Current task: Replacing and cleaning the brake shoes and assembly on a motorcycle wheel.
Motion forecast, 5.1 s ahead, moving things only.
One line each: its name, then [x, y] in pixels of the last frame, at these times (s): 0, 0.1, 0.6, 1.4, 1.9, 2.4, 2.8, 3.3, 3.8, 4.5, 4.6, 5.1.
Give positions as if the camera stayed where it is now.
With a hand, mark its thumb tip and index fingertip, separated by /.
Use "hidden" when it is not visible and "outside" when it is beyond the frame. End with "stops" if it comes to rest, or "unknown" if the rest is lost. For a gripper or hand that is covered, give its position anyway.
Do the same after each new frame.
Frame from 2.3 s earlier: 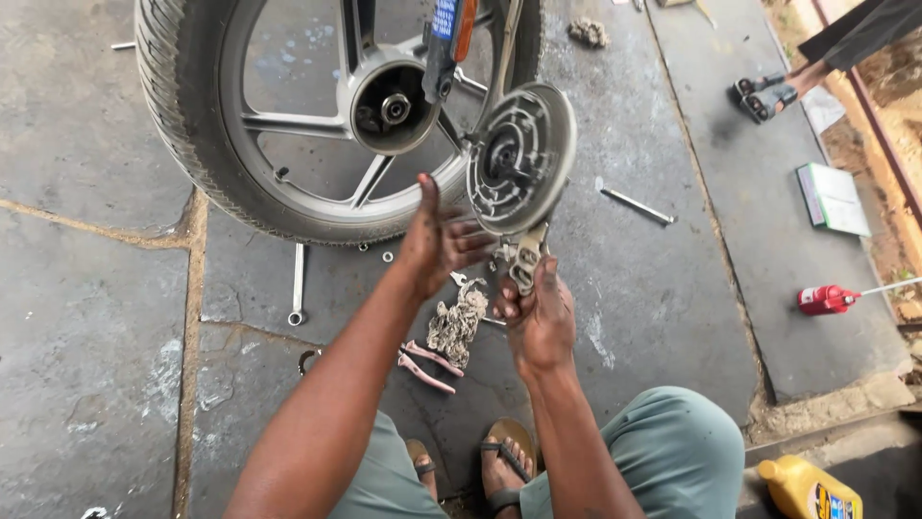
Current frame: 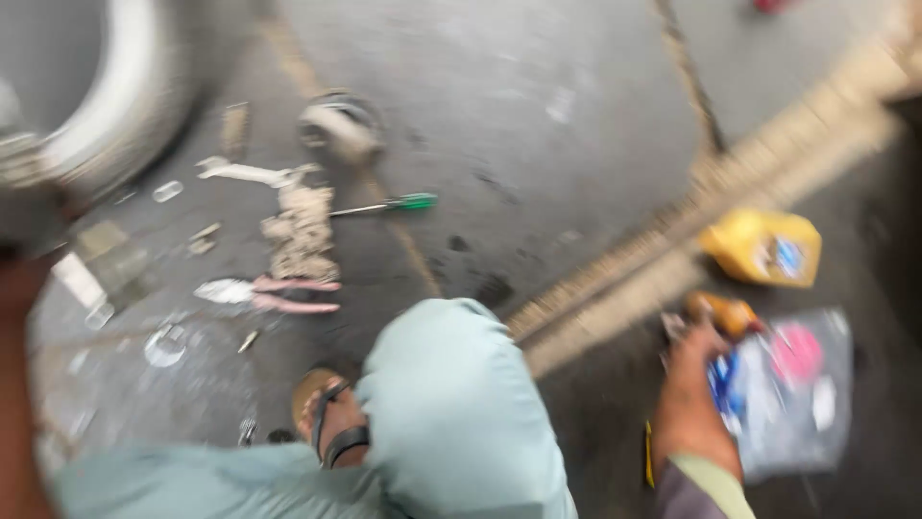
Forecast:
round silver brake backing plate with lever: [17, 180] [57, 142] [71, 135] [46, 81] [58, 86] [66, 98] [74, 102] [130, 64] [108, 47] [104, 43] [101, 46] [108, 43]
orange oil bottle with red cap and bent spout: [723, 313] [728, 320] [517, 176] [82, 153] [81, 156] [37, 182] [88, 144] [414, 9] [181, 79] [170, 98] [170, 86] [174, 69]
left hand: outside outside outside [76, 96]/[33, 110] [92, 103]/[29, 99] [100, 108]/[18, 98] [80, 106]/[33, 99] outside/[97, 79] outside/[68, 68] outside/[62, 54] outside/[60, 54] outside/[78, 62]
right hand: [699, 304]/[736, 324] [712, 309]/[754, 342] [513, 221]/[514, 144] [175, 78]/[69, 68] [179, 74]/[63, 75] [130, 90]/[25, 96] [191, 56]/[88, 55] [468, 84]/outside [300, 139]/outside [296, 157]/outside [300, 139]/outside [304, 124]/outside

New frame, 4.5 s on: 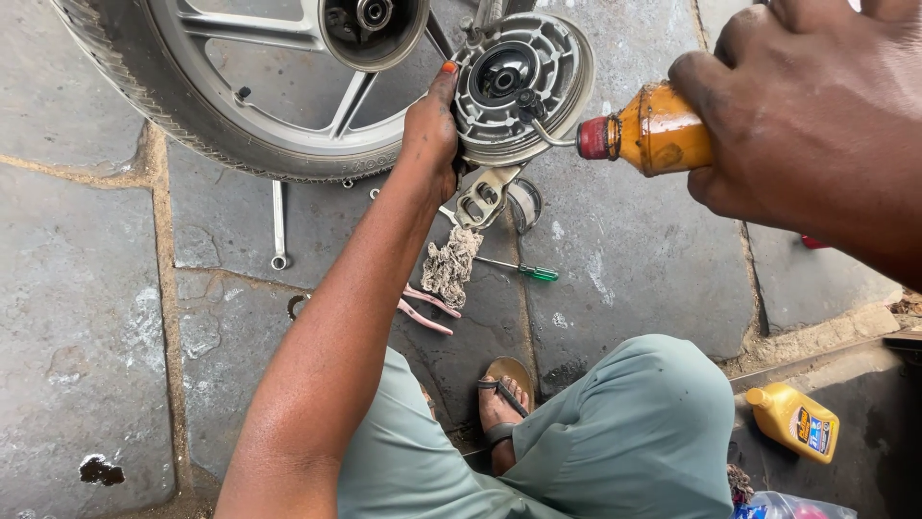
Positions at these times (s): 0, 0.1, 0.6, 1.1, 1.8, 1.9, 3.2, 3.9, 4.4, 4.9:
round silver brake backing plate with lever: [519, 88] [518, 88] [518, 88] [519, 90] [523, 90] [521, 91] [514, 94] [513, 100] [476, 127] [364, 134]
orange oil bottle with red cap and bent spout: [674, 127] [675, 122] [684, 116] [684, 114] [671, 151] [669, 152] [681, 149] [670, 149] [764, 264] [668, 493]
left hand: [445, 74]/[481, 83] [444, 72]/[482, 82] [445, 75]/[481, 90] [447, 76]/[481, 86] [448, 74]/[477, 87] [448, 74]/[477, 86] [443, 70]/[473, 90] [443, 75]/[473, 92] [418, 88]/[435, 87] [395, 58]/[408, 66]
right hand: [726, 174]/[709, 79] [731, 167]/[713, 77] [739, 161]/[723, 63] [741, 165]/[731, 79] [701, 201]/[709, 125] [705, 202]/[712, 130] [724, 199]/[719, 106] [718, 198]/[713, 109] [712, 290]/[746, 239] [623, 481]/[665, 491]

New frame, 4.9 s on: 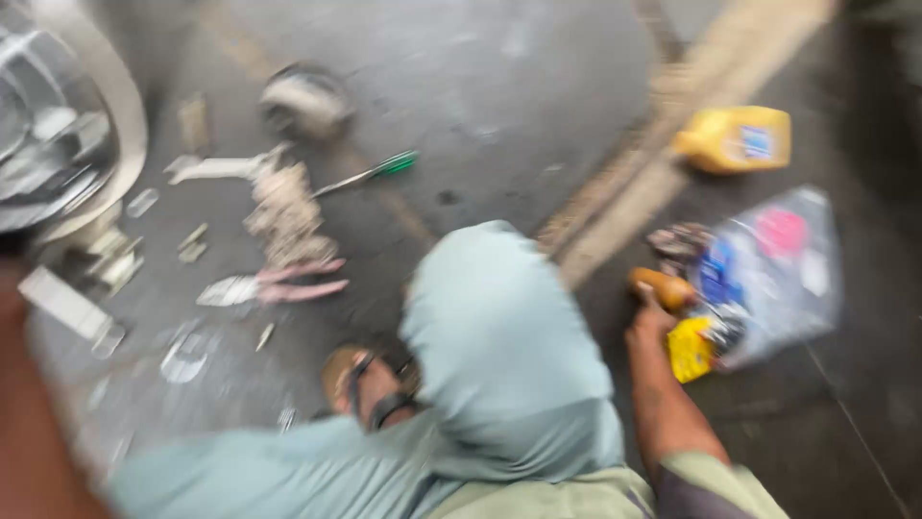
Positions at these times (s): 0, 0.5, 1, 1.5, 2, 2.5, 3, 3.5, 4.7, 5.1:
round silver brake backing plate with lever: [55, 123] [67, 86] [76, 63] [67, 57] [43, 72] [51, 48] [63, 36] [130, 74] [128, 146] [86, 134]
orange oil bottle with red cap and bent spout: [661, 288] [659, 307] [659, 307] [659, 307] [659, 307] [659, 307] hidden hidden hidden hidden
dirty beige cotton rag: [288, 216] [288, 216] [341, 170] [312, 104] [36, 96] outside [183, 270] [152, 286] [166, 294] [167, 302]
left hand: outside outside outside/[13, 87] outside/[3, 77] outside outside/[12, 79] outside/[9, 48] outside/[20, 97] outside/[35, 113] outside/[19, 99]
right hand: [623, 290]/[667, 279] [410, 220]/[396, 187] [397, 180]/[403, 180] [388, 110]/[381, 67] [189, 149]/[172, 126] [166, 110]/[112, 81] [222, 203]/[221, 184] [166, 246]/[172, 229] [166, 235]/[135, 250] [179, 255]/[170, 250]

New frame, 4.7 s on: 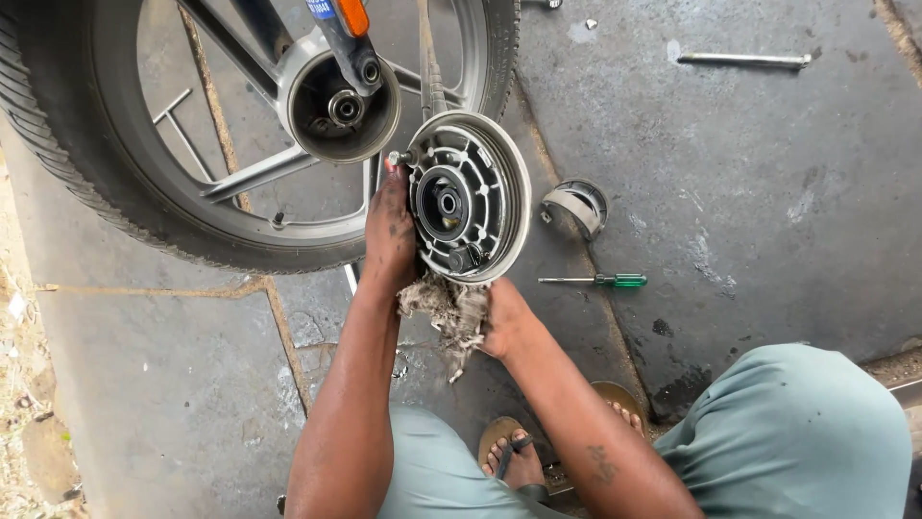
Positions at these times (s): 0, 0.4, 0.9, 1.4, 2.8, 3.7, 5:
round silver brake backing plate with lever: [465, 198] [452, 186] [394, 186] [383, 193] [396, 187] [442, 175] [415, 166]
dirty beige cotton rag: [449, 310] [455, 318] [459, 318] [445, 318] [516, 284] [505, 277] [505, 277]
pink-handled pliers: [466, 339] [466, 339] [466, 339] [466, 339] [466, 339] [546, 285] [588, 284]
left hand: [392, 167]/[423, 163] [382, 165]/[423, 155] [400, 184]/[425, 195] [413, 194]/[414, 212] [389, 175]/[425, 185] [399, 150]/[444, 150] [429, 167]/[439, 173]
right hand: [458, 264]/[435, 268] [469, 285]/[455, 276] [437, 315]/[452, 276] [423, 307]/[442, 269] [500, 291]/[525, 241] [569, 310]/[539, 282] [502, 318]/[501, 307]

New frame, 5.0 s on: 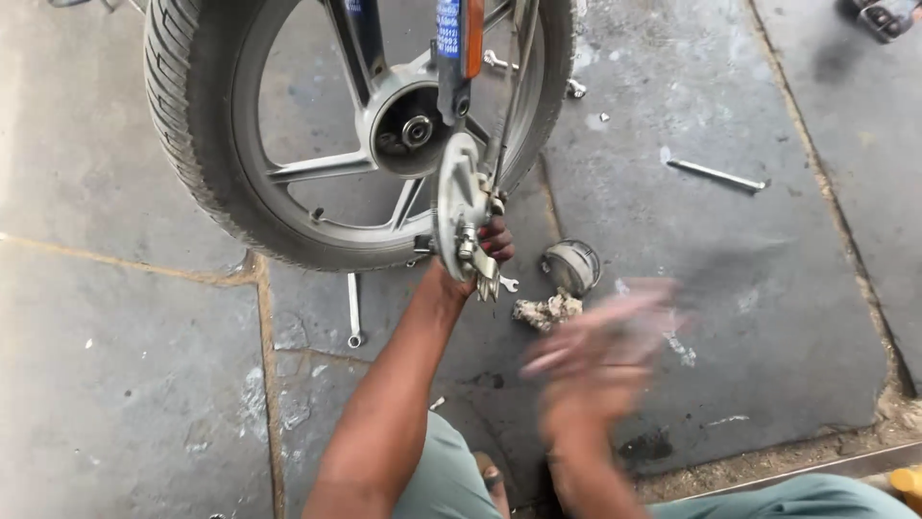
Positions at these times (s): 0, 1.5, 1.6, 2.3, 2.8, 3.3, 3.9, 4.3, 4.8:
round silver brake backing plate with lever: [461, 206] [546, 212] [545, 206] [541, 200] [531, 200] [528, 207] [522, 200] [531, 191] [526, 202]
dirty beige cotton rag: [546, 310] [628, 250] [652, 221] [580, 242] [528, 281] [541, 280] [546, 309] [534, 216] [669, 214]
pink-handled pliers: [605, 329] [493, 391] stops
left hand: [473, 209]/[482, 215] [484, 177]/[486, 183] [505, 176]/[486, 180] [516, 179]/[492, 190] [504, 180]/[479, 182] stops
right hand: [529, 350]/[527, 340] [647, 272]/[664, 264] [682, 261]/[707, 253] [579, 257]/[586, 242] [537, 288]/[536, 257] [553, 295]/[546, 289] [553, 311]/[563, 306] [552, 263]/[552, 242] [679, 218]/[681, 209]

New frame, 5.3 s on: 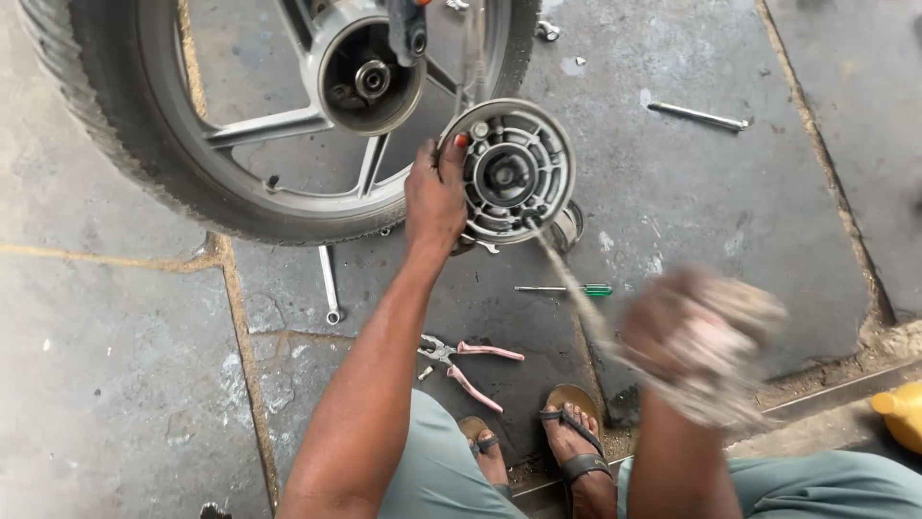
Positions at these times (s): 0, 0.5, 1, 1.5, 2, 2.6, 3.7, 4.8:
round silver brake backing plate with lever: [509, 170] [497, 172] [478, 176] [493, 182] [489, 183] [412, 179] [412, 172] [398, 178]
dirty beige cotton rag: [713, 346] [554, 221] [557, 166] [597, 131] [607, 201] [462, 305] [448, 230] [363, 152]
left hand: [457, 137]/[443, 142] [465, 145]/[445, 150] [448, 142]/[435, 147] [447, 144]/[446, 148] [429, 149]/[430, 154] [400, 164]/[435, 181] [425, 180]/[448, 188] [393, 178]/[414, 163]
right hand: [684, 210]/[672, 201] [553, 245]/[577, 205] [565, 180]/[560, 148] [605, 130]/[583, 118] [608, 217]/[598, 200] [476, 275]/[471, 256] [436, 269]/[457, 260] [387, 209]/[362, 199]

